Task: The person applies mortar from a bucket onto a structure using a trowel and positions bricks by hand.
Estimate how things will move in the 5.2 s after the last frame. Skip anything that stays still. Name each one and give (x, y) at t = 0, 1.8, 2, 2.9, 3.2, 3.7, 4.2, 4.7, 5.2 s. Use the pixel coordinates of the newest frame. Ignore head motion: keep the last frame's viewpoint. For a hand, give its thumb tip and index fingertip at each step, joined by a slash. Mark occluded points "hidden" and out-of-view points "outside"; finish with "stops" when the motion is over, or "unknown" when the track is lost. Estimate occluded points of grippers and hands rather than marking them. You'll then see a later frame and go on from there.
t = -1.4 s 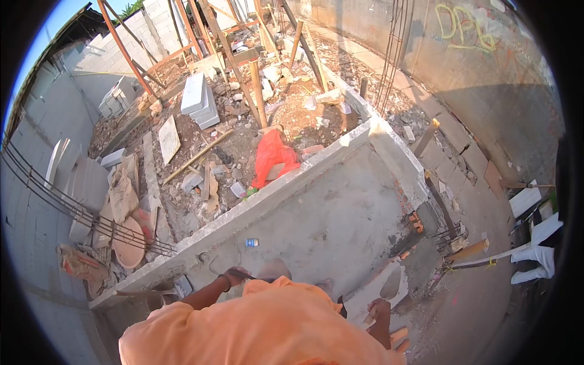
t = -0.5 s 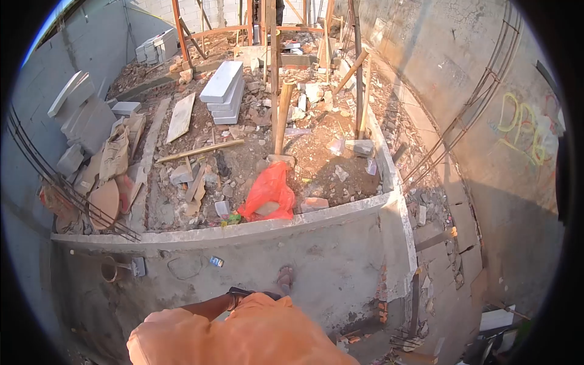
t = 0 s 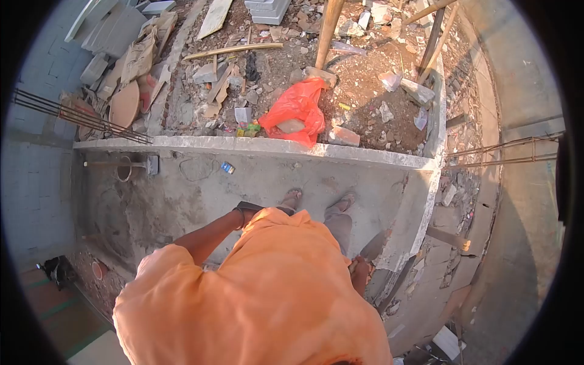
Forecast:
pointed trowel with wooden handle: (370, 253) (285, 276) (229, 252) (219, 173) (229, 154) (184, 126) (182, 155) (161, 160) (160, 172)
left hand: (267, 220)/(267, 222) (274, 281)/(272, 284) (229, 250)/(234, 252) (189, 241)/(194, 238) (171, 239)/(176, 237) (170, 248)/(172, 249) (137, 237)/(140, 237) (110, 205)/(115, 208) (97, 170)/(97, 174)
right hand: (360, 256)/(358, 259) (398, 180)/(398, 179) (340, 175)/(338, 176) (225, 191)/(231, 189) (237, 171)/(239, 168) (181, 142)/(189, 142) (180, 170)/(183, 173) (159, 173)/(162, 174) (158, 190)/(161, 191)

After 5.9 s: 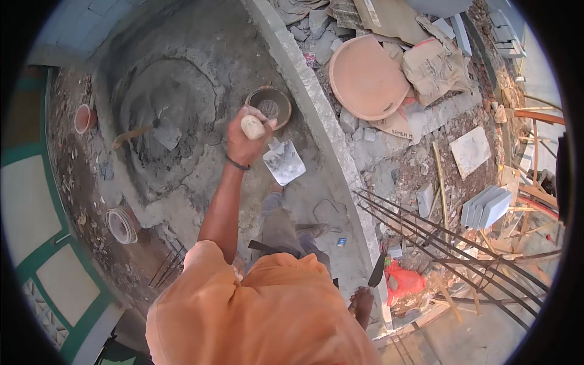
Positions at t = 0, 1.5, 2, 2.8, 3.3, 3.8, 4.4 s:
pointed trowel with wooden handle: (376, 275) (304, 315) (280, 319) (273, 322) (312, 357) (308, 364) (288, 359)
left hand: (269, 122)/(260, 118) (317, 215)/(317, 209) (333, 245)/(332, 242) (367, 302)/(365, 301) (390, 325)/(389, 323) (369, 335)/(368, 333) (368, 361)/(367, 359)
right hand: (361, 288)/(359, 289) (290, 313)/(286, 312) (274, 313)/(272, 311) (274, 320)/(272, 317) (312, 354)/(311, 353) (309, 363)/(307, 362) (293, 356)/(290, 355)

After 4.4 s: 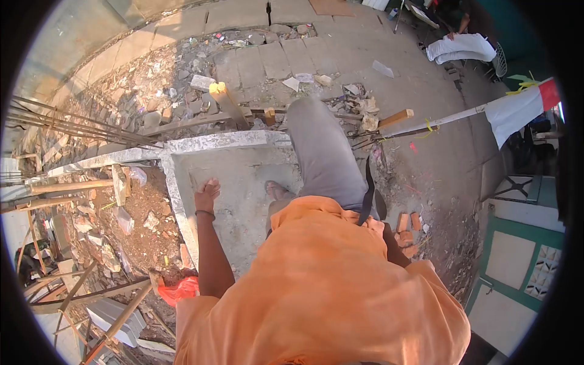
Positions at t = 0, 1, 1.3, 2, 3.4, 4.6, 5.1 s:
pointed trowel with wooden handle: (380, 205) (378, 116) (361, 68) outside hidden hidden (130, 50)
left hand: (209, 185)/(211, 183) (199, 98)/(197, 102) (211, 102)/(201, 113) (217, 83)/(199, 99) (244, 2)/(247, 8) (169, 55)/(173, 55) (240, 29)/(240, 29)
right hand: (369, 225)/(371, 226) (364, 127)/(368, 134) (362, 75)/(364, 79) outside/(332, 0) outside (159, 17)/(160, 17) (140, 36)/(140, 37)

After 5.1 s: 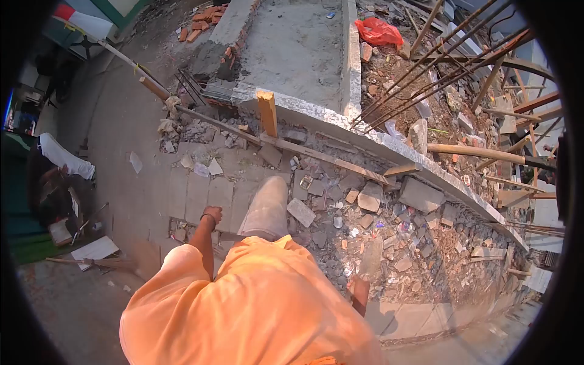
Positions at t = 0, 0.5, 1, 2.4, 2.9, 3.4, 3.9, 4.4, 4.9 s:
pointed trowel with wooden handle: (370, 262) (296, 78) (284, 78) outside outside outside outside outside outside
left hand: (221, 205)/(222, 206) (162, 166)/(164, 168) (147, 163)/(151, 165) (208, 23)/(206, 26) outside outside outside outside outside
right hand: (351, 278)/(352, 279) (280, 95)/(284, 99) (275, 97)/(279, 100) (311, 1)/(312, 2) outside outside outside outside outside

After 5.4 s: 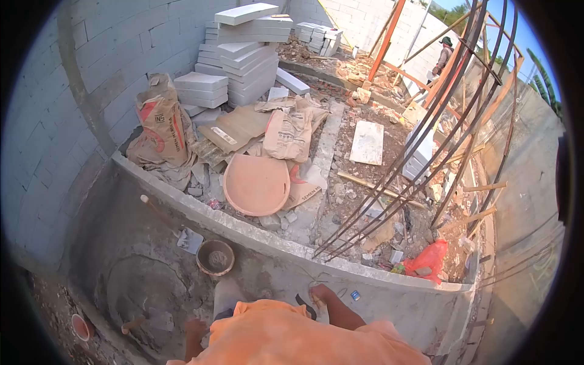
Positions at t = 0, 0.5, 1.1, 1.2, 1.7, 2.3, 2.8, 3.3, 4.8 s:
pointed trowel with wooden handle: (316, 296) (316, 318) (271, 268) (269, 271) outside (287, 269) outside hidden (214, 349)
left hand: (207, 327)/(204, 323) (196, 259)/(194, 257) (180, 214)/(180, 217) (180, 202)/(180, 205) (194, 205)/(195, 206) (201, 215)/(201, 215) (179, 224)/(179, 226) (214, 229)/(216, 231) (294, 256)/(291, 257)
right hand: (309, 292)/(309, 295) (302, 325)/(301, 325) (263, 281)/(266, 283) (262, 282)/(265, 284) outside (275, 284)/(278, 282) outside (215, 343)/(214, 344) (225, 353)/(220, 351)

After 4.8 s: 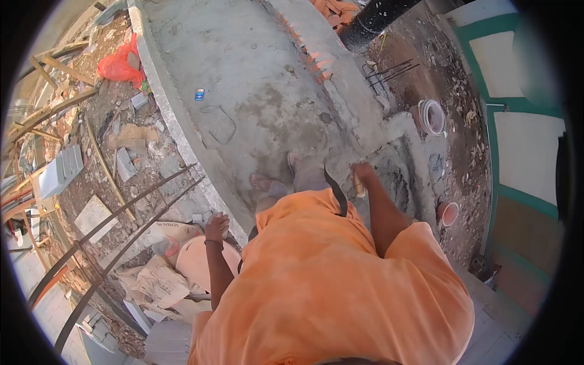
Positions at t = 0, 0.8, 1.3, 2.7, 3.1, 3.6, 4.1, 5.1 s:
pointed trowel with wooden handle: (357, 179) (363, 114) (376, 122) (210, 87) (215, 103) (215, 100) (215, 154) (231, 144)
left hand: (219, 216)/(222, 214) (245, 218)/(243, 215) (239, 91)/(240, 94) (294, 27)/(293, 27) (268, 37)/(269, 38) (236, 27)/(240, 23) (333, 53)/(337, 53) (325, 56)/(330, 55)
right hand: (351, 168)/(353, 172) (364, 128)/(365, 132) (367, 131)/(368, 134) (212, 69)/(208, 67) (213, 85)/(209, 86) (214, 82)/(210, 82) (223, 138)/(219, 138) (232, 130)/(226, 132)

